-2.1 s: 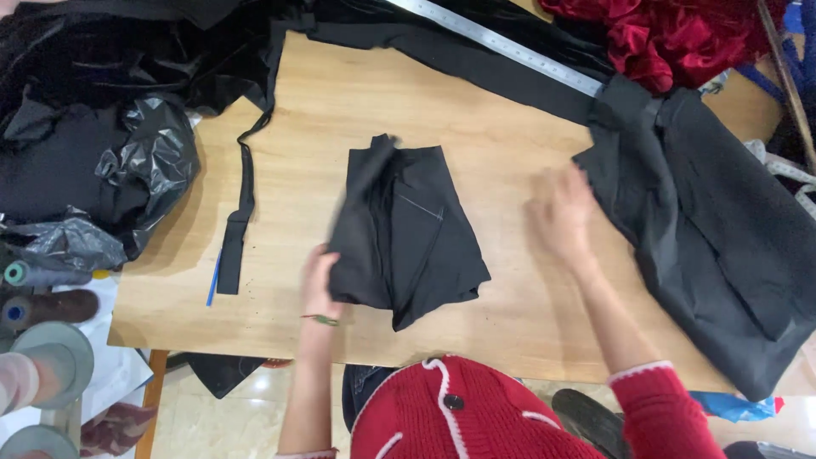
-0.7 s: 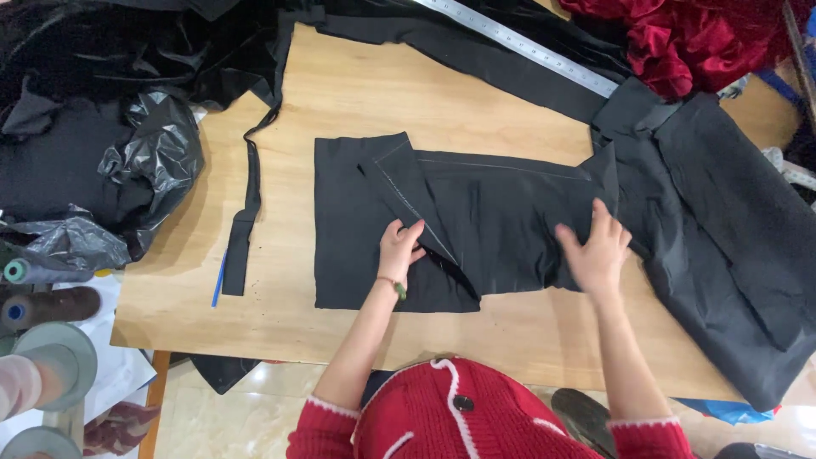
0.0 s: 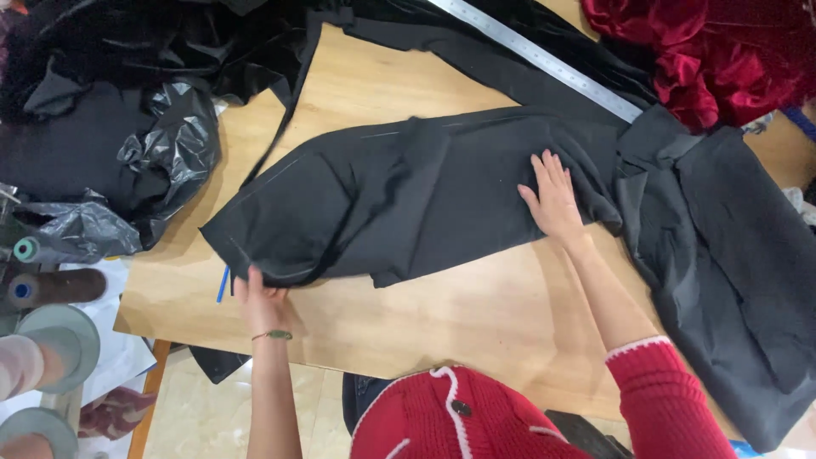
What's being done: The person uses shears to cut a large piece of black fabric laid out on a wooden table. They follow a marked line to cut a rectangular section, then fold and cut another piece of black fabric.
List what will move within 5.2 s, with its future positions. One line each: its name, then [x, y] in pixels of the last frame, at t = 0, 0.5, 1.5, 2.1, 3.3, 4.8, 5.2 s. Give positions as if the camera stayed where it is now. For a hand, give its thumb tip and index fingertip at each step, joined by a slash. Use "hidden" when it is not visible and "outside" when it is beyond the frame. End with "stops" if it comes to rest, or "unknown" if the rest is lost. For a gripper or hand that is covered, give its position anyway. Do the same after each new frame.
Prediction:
black fabric panel with chalk outline: [414, 191] [401, 201] [410, 221] [434, 155] [472, 189] stops
left hand: [255, 264]/[250, 265] [272, 278]/[269, 273] [360, 250]/[348, 220] [400, 145]/[380, 118] [346, 251]/[329, 215] [512, 383]/[532, 347] [534, 389]/[553, 355]
right hand: [519, 187]/[533, 157] [413, 148]/[423, 119] [455, 256]/[454, 221] [496, 204]/[509, 170] [519, 373]/[513, 344] [712, 387]/[743, 380] [788, 376]/[814, 350]

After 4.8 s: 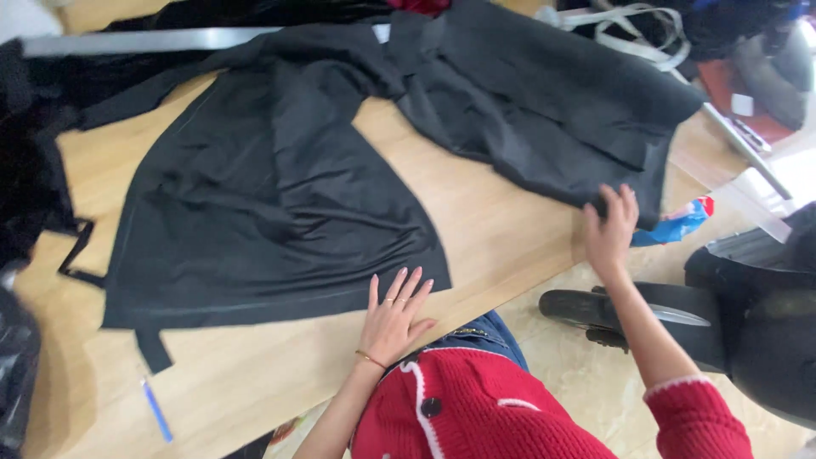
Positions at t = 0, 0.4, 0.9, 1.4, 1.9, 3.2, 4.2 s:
large folded black fabric: [548, 115] [549, 108] [557, 104] [552, 97] [561, 96] [555, 112] [564, 64]
left hand: [434, 323]/[430, 282] [451, 315]/[447, 276] [452, 311]/[448, 276] [455, 308]/[452, 273] [452, 308]/[450, 273] [456, 319]/[461, 289] [455, 314]/[449, 284]
right hand: [586, 209]/[599, 187] [627, 160]/[626, 127] [709, 14]/[710, 7] [600, 58]/[618, 27] [589, 91]/[586, 83] [615, 229]/[607, 191] [640, 131]/[642, 112]

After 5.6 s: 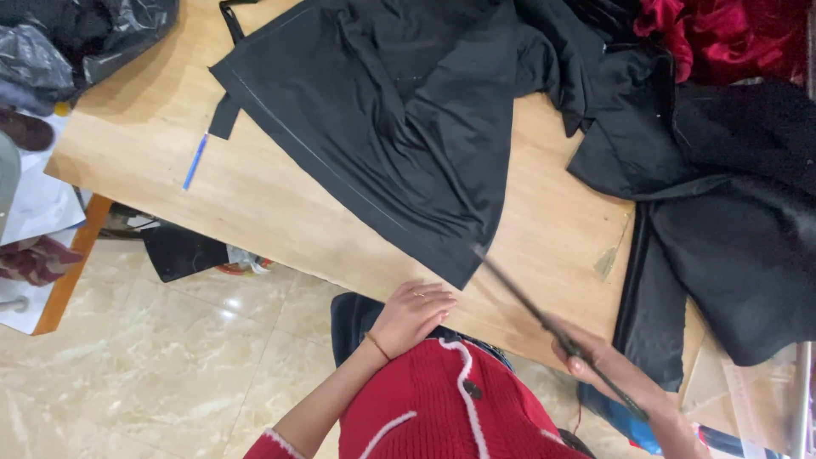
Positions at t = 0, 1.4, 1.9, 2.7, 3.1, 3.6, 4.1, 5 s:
tailor's shears: [561, 334] [534, 327] [536, 332] [512, 313] [489, 299] [478, 291] [466, 287] [445, 271]
thin black fabric trimming: hidden hidden hidden hidden [448, 283] [446, 284] [441, 282] [401, 257]
left hand: [446, 310]/[454, 303] [460, 287]/[460, 289] [460, 290]/[460, 291] [462, 296]/[463, 297] [464, 300]/[466, 301] [465, 303]/[464, 303] [466, 305]/[466, 305] [386, 248]/[374, 250]
right hand: [569, 355]/[542, 326] [543, 335]/[518, 318] [535, 339]/[518, 320] [508, 318]/[493, 301] [486, 303]/[469, 290] [472, 296]/[460, 285] [457, 290]/[449, 280] [436, 276]/[432, 268]

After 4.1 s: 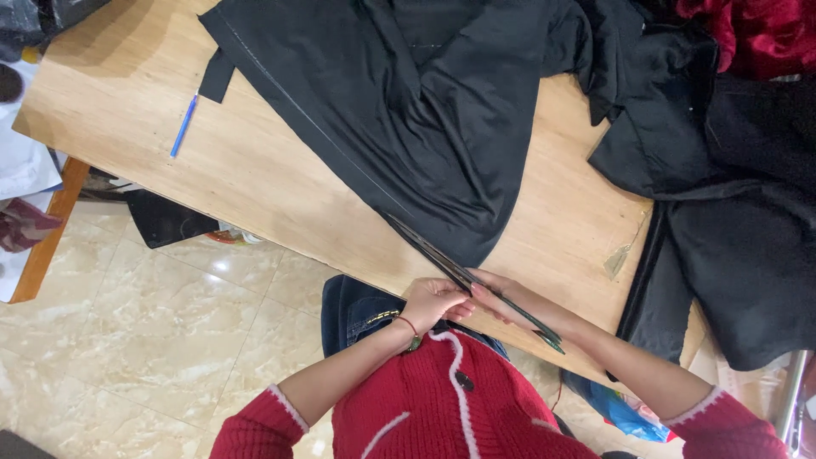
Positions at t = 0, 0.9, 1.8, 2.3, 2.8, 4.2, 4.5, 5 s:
black fabric panel with chalk outline: [414, 94] [426, 75] stops
tailor's shears: [474, 280] [454, 264] [427, 246] [409, 229] [390, 211] [345, 170] stops
long black fabric strip with wide end: [217, 77] [217, 77] [217, 77] [217, 77] [217, 77] [217, 77] [217, 77] outside
thin black fabric trimming: [446, 272] [407, 245] [395, 239] [392, 242] [382, 235] [373, 220] [360, 198] [360, 198]
left hand: [470, 297]/[469, 296] [392, 235]/[378, 236] [380, 226]/[374, 228] [379, 229]/[372, 230] [377, 233]/[370, 234] [375, 244]/[370, 242] [319, 177]/[314, 162] [203, 38]/[169, 2]
right hand: [466, 285]/[456, 271] [446, 269]/[439, 258] [417, 246]/[415, 240] [398, 225]/[399, 224] [378, 205]/[382, 209] [328, 159]/[340, 172] [339, 164]/[347, 174] [335, 163]/[350, 175]

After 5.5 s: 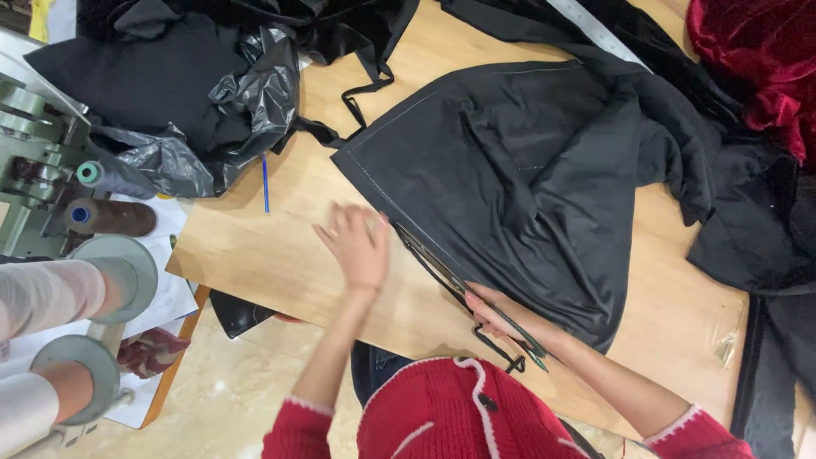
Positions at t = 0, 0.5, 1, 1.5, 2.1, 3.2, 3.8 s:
tailor's shears: [469, 291] [460, 281] [453, 272] [436, 254] [423, 244] [403, 228] [406, 238]
thin black fabric trimming: [456, 295] [442, 286] stops
left hand: [380, 216]/[363, 210] [409, 251]/[404, 253] [410, 253]/[405, 254] [410, 254]/[404, 254] [411, 256]/[405, 255] [416, 259]/[407, 258] [404, 256]/[401, 258]
right hand: [462, 290]/[460, 287] [450, 280]/[448, 274] [443, 270]/[440, 269] [420, 247]/[425, 247] [405, 236]/[403, 239] [380, 222]/[384, 224] [398, 243]/[396, 236]

